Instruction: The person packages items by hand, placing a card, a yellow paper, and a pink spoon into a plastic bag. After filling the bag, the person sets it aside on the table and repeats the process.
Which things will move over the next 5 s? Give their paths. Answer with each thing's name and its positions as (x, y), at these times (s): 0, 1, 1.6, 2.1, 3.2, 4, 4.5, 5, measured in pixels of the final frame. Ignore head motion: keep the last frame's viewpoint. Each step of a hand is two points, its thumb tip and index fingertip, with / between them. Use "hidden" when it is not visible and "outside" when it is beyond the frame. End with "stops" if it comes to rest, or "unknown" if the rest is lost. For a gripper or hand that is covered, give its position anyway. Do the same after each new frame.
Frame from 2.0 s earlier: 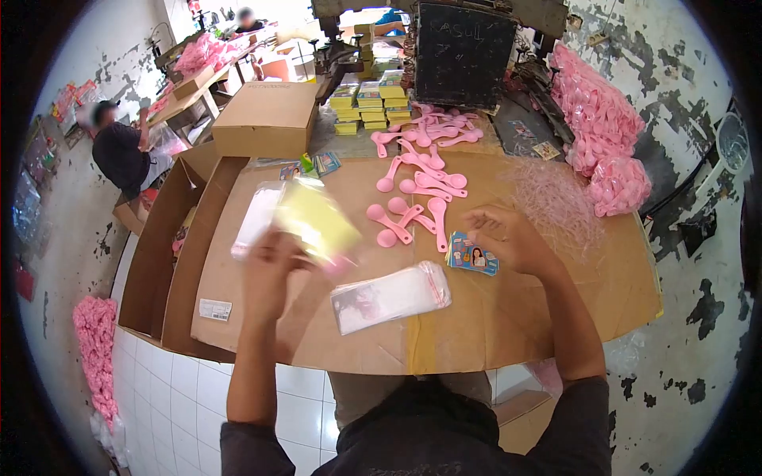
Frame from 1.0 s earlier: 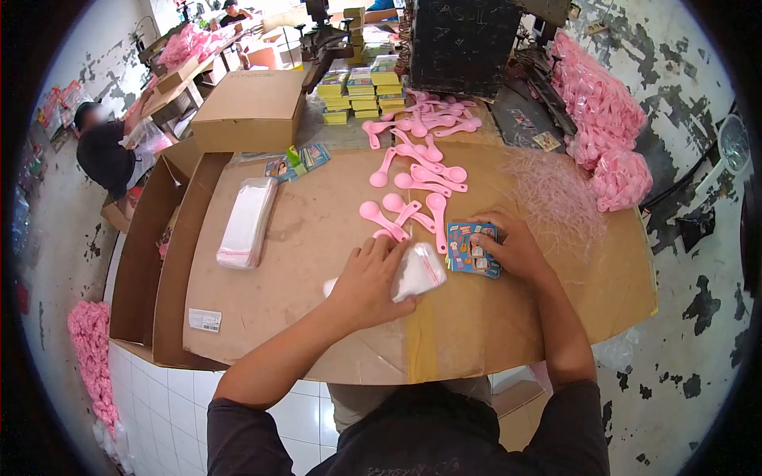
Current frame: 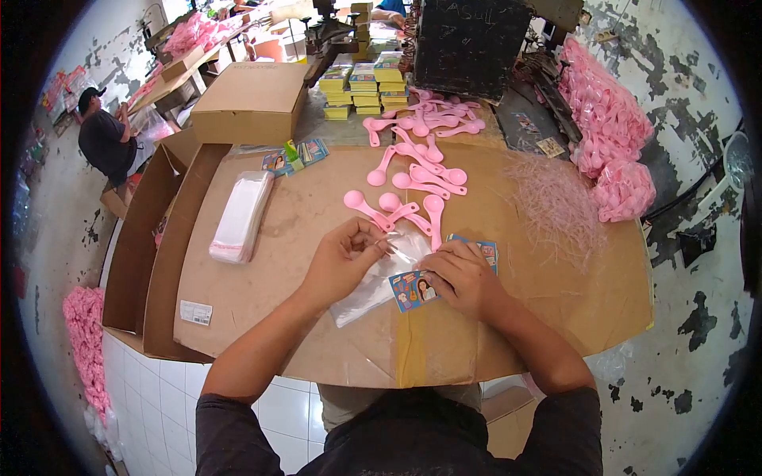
clear plastic bag: (381, 274) (372, 308) (376, 293) (374, 296) (377, 312) (340, 327) (362, 328) (375, 301)
blue picture card with yellow back: (414, 289) (423, 274) (399, 280) (401, 281) (409, 293) (381, 311) (387, 316) (395, 292)
pink plastic spoon: (435, 218) (435, 218) (434, 229) (437, 223) (409, 296) hidden hidden hidden
left hand: (384, 247)/(384, 234) (405, 281)/(408, 243) (398, 265)/(404, 239) (396, 262)/(404, 248) (393, 270)/(401, 239) (389, 268)/(396, 236) (398, 280)/(399, 241) (389, 257)/(396, 231)
right hand: (431, 277)/(425, 268) (442, 252)/(440, 234) (445, 230)/(431, 217) (436, 228)/(450, 171) (424, 265)/(411, 255) (406, 242)/(396, 222) (413, 231)/(413, 218) (579, 211)/(576, 180)

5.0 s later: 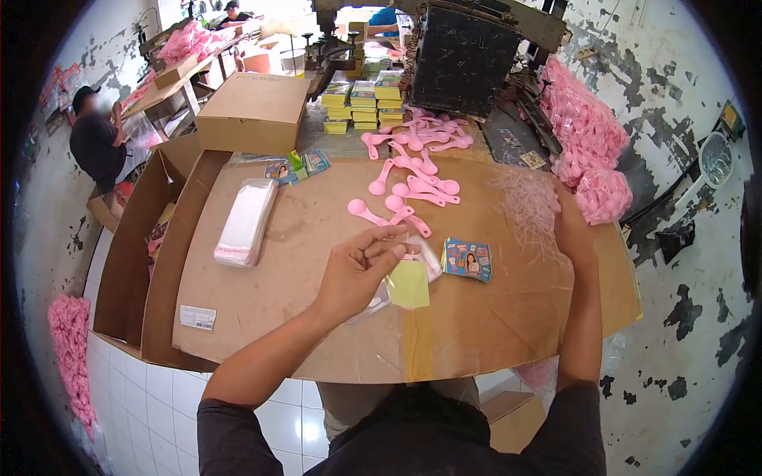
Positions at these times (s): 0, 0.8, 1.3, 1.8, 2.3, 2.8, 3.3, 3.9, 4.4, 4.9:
clear plastic bag: (408, 278) (416, 268) (417, 271) (416, 273) (415, 259) (154, 166) hidden hidden hidden hidden
blue picture card with yellow back: (408, 284) (416, 272) (417, 275) (416, 275) (415, 259) (154, 166) hidden hidden hidden hidden
clear plastic bag: hidden hidden hidden hidden hidden (384, 280) (395, 277) (394, 276) (391, 270) (392, 309)
blue picture card with yellow back: (467, 258) (467, 258) (467, 258) (467, 258) (467, 258) (467, 258) (469, 254) (472, 248) (458, 241) (433, 275)
left hand: (403, 252)/(408, 230) (400, 251)/(403, 240) (391, 256)/(400, 246) (399, 252)/(403, 244) (406, 257)/(408, 246) (277, 173)/(279, 161) (393, 266)/(387, 249) (389, 258)/(384, 251) (400, 254)/(397, 233) (416, 284)/(420, 256)
right hand: (562, 214)/(558, 187) (435, 246)/(427, 238) (443, 252)/(431, 245) (439, 251)/(428, 237) (436, 255)/(423, 232) (476, 245)/(472, 226) (477, 255)/(474, 240) (479, 247)/(477, 237) (464, 242)/(461, 229) (442, 267)/(436, 248)

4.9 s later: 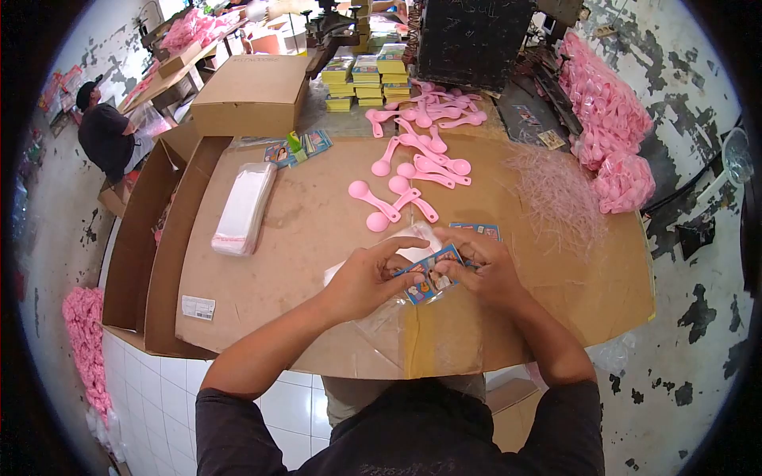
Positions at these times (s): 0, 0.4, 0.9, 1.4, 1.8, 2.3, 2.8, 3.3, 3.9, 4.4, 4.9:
clear plastic bag: (391, 303) (392, 280) (385, 260) (392, 284) (394, 286) (417, 297) (414, 274) (404, 290) (397, 295) (399, 268) (402, 268)
blue picture card with yellow back: (430, 275) (397, 276) (387, 260) (399, 279) (401, 290) (419, 305) (415, 281) (402, 298) (397, 301) (398, 274) (402, 271)
pink plastic spoon: (392, 211) (392, 211) (413, 223) (440, 239) (416, 279) (409, 304) (397, 305) (387, 324) hidden hidden (395, 302)
left hand: (416, 277)/(422, 245) (406, 257)/(410, 228) (390, 235)/(396, 218) (407, 255)/(414, 242) (413, 266)/(423, 253) (409, 269)/(425, 244) (409, 269)/(419, 229) (404, 257)/(422, 236) (398, 265)/(400, 234) (390, 233)/(403, 224) (391, 236)/(397, 228)
right hand: (446, 258)/(440, 238) (437, 242)/(426, 229) (432, 196)/(424, 185) (464, 228)/(454, 227) (436, 248)/(419, 225) (442, 279)/(437, 270) (434, 238)/(433, 223) (424, 239)/(419, 225) (415, 252)/(410, 233) (565, 193)/(566, 172) (422, 254)/(411, 240)

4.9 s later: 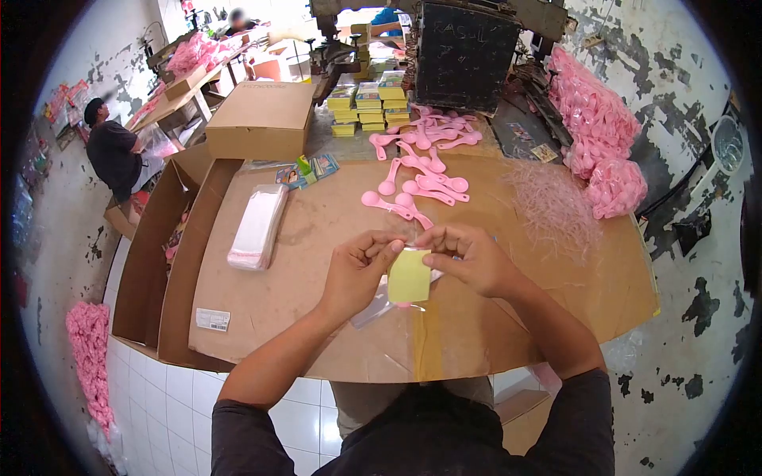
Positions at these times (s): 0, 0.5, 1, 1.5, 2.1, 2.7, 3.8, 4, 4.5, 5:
clear plastic bag: (408, 275) (426, 276) (424, 278) (419, 276) (308, 169) hidden hidden hidden hidden hidden
blue picture card with yellow back: (408, 276) (426, 278) (424, 279) (419, 276) (302, 165) hidden hidden hidden hidden hidden
pink plastic spoon: (404, 303) (427, 306) (422, 309) (414, 308) (336, 187) hidden hidden hidden hidden hidden
clear plastic bag: hidden hidden hidden hidden (392, 282) (401, 279) (384, 260) (390, 276) (396, 298) (399, 287)
blue picture card with yellow back: (470, 260) (470, 260) (470, 260) (470, 260) (470, 260) (475, 257) (443, 259) (453, 233) (438, 263) (425, 259)
left hand: (398, 246)/(402, 239) (404, 259)/(407, 246) (406, 269)/(413, 255) (403, 259)/(407, 248) (291, 182)/(296, 180) (397, 262)/(389, 248) (379, 236)/(378, 224) (400, 249)/(394, 231) (413, 272)/(417, 253) (416, 269)/(415, 241)
right hand: (426, 260)/(416, 249) (440, 251)/(431, 245) (448, 253)/(438, 249) (439, 264)/(429, 246) (474, 224)/(467, 211) (488, 251)/(484, 240) (454, 262)/(451, 247) (465, 236)/(462, 221) (454, 254)/(444, 242) (448, 246)/(450, 226)

